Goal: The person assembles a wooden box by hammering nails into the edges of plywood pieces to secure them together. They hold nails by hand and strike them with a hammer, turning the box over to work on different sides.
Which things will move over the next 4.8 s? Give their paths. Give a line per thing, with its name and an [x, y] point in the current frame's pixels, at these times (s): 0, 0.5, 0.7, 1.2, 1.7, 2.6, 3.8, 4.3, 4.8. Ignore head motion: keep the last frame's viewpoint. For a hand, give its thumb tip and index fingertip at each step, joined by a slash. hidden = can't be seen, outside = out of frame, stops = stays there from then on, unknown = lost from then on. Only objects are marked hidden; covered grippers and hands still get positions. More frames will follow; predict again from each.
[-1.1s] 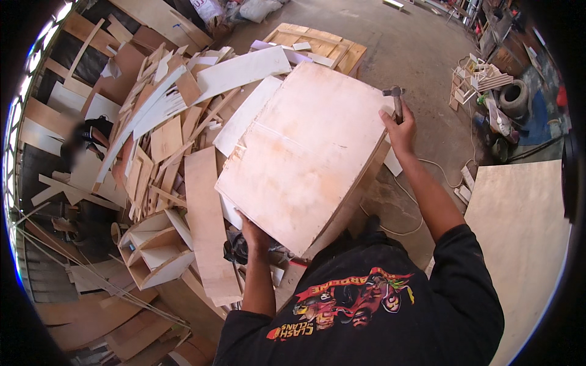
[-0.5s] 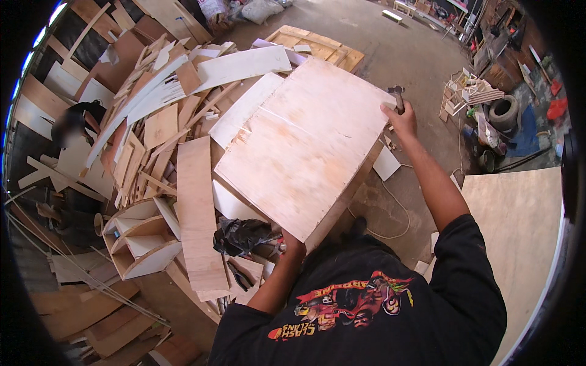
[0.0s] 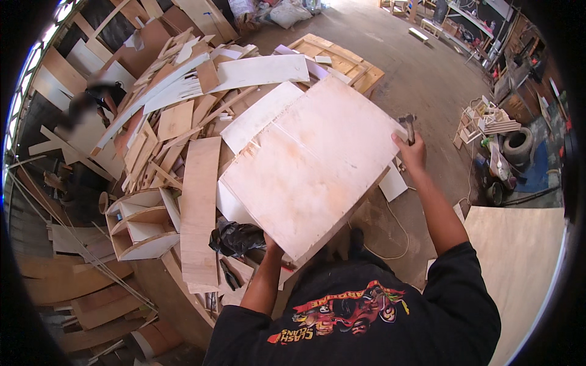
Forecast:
large plywood box: [309, 167] [319, 177] [320, 180] [325, 189] [328, 192] [311, 170] [314, 155] [320, 165] [322, 164]
hammer with wooden handle: [410, 128] [413, 140] [415, 144] [414, 153] [415, 155] [391, 119] [358, 93] [288, 103] [283, 111]
left hand: [271, 220]/[280, 212] [278, 226]/[286, 219] [277, 227]/[286, 219] [279, 228]/[287, 220] [279, 228]/[287, 220] [260, 233]/[270, 224] [348, 173]/[311, 167] [342, 168]/[309, 175] [343, 163]/[315, 179]
right hand: [393, 136]/[403, 136] [400, 148]/[405, 147] [403, 150]/[407, 150] [408, 162]/[413, 162] [409, 164]/[413, 163] [390, 127]/[402, 129] [367, 103]/[364, 97] [296, 99]/[290, 101] [296, 110]/[291, 107]

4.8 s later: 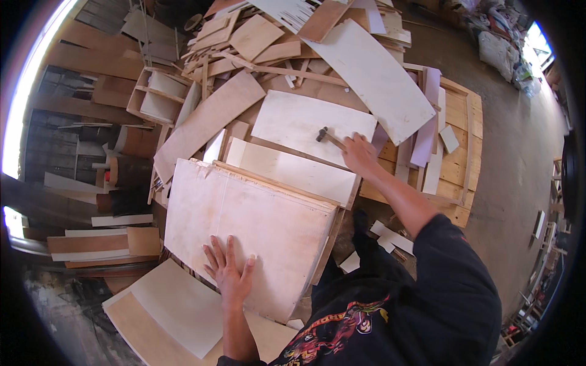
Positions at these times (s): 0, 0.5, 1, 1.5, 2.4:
narrow white wooden tray piece: [291, 172] [290, 172] [300, 166] [377, 134] [467, 143]
right hand: [344, 154]/[348, 145] [346, 182]/[356, 171] [362, 169]/[368, 162] [424, 187]/[429, 178] [458, 183]/[454, 187]

